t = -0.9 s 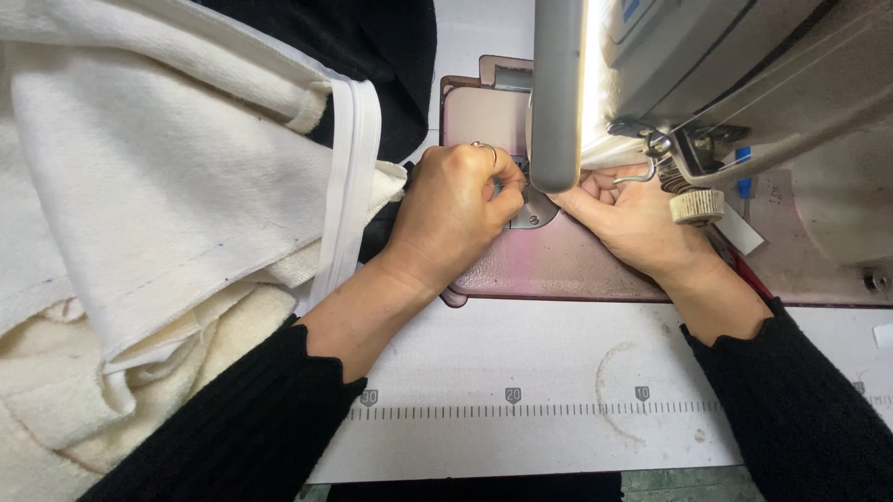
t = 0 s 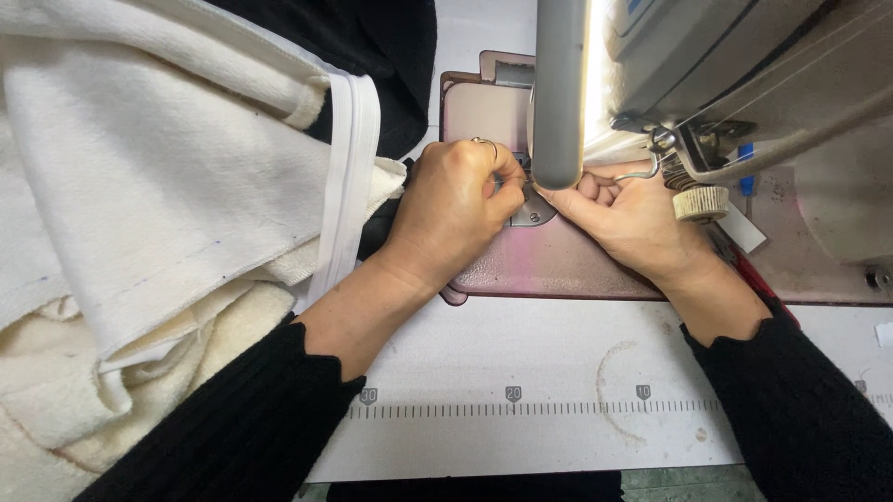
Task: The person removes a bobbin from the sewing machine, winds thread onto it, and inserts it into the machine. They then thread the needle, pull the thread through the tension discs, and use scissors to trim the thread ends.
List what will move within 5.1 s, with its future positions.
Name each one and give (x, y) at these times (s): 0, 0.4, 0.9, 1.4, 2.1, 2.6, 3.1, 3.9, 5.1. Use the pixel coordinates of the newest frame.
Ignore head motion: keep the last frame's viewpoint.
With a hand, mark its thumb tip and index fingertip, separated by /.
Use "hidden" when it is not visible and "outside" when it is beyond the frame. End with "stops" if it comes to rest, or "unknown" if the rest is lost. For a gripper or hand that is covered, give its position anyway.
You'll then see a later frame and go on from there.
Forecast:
white sewing thread: (530, 181) (530, 182) (530, 180) (529, 180) (528, 179) (521, 180) (616, 210) (611, 246) (612, 249)
left hand: (523, 182)/(512, 194) (522, 183)/(513, 194) (523, 184)/(512, 195) (524, 182)/(510, 194) (518, 187)/(513, 188) (488, 173)/(498, 176) (600, 257)/(630, 235) (667, 319)/(671, 311) (672, 303)/(656, 298)
right hand: (535, 180)/(565, 209) (540, 184)/(569, 212) (537, 175)/(567, 203) (540, 183)/(569, 211) (541, 186)/(567, 212) (655, 139)/(632, 151) (669, 209)/(660, 210) outside outside

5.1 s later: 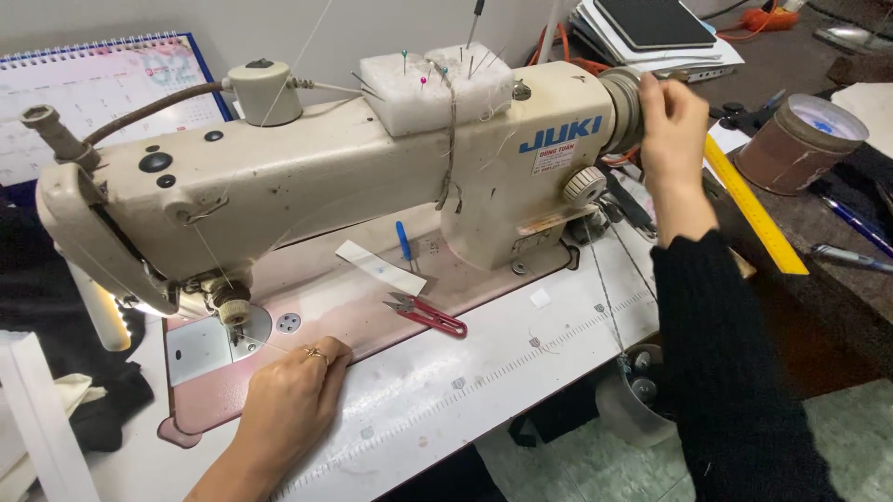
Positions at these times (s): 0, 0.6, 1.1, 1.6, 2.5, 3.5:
white sewing thread: (276, 347) (275, 354) (272, 353) (266, 363) (265, 349) (222, 411)
sewing machine handwheel: (625, 110) (628, 104) (628, 106) (606, 113) hidden hidden
left hand: (345, 359)/(340, 361) (357, 374)/(348, 376) (354, 376)/(343, 379) (354, 383)/(340, 386) (365, 410)/(353, 412) outside
right hand: (645, 73)/(650, 114) (651, 116)/(640, 145) (644, 126)/(632, 154) (431, 291)/(401, 264) (236, 329)/(250, 332) (280, 332)/(252, 330)

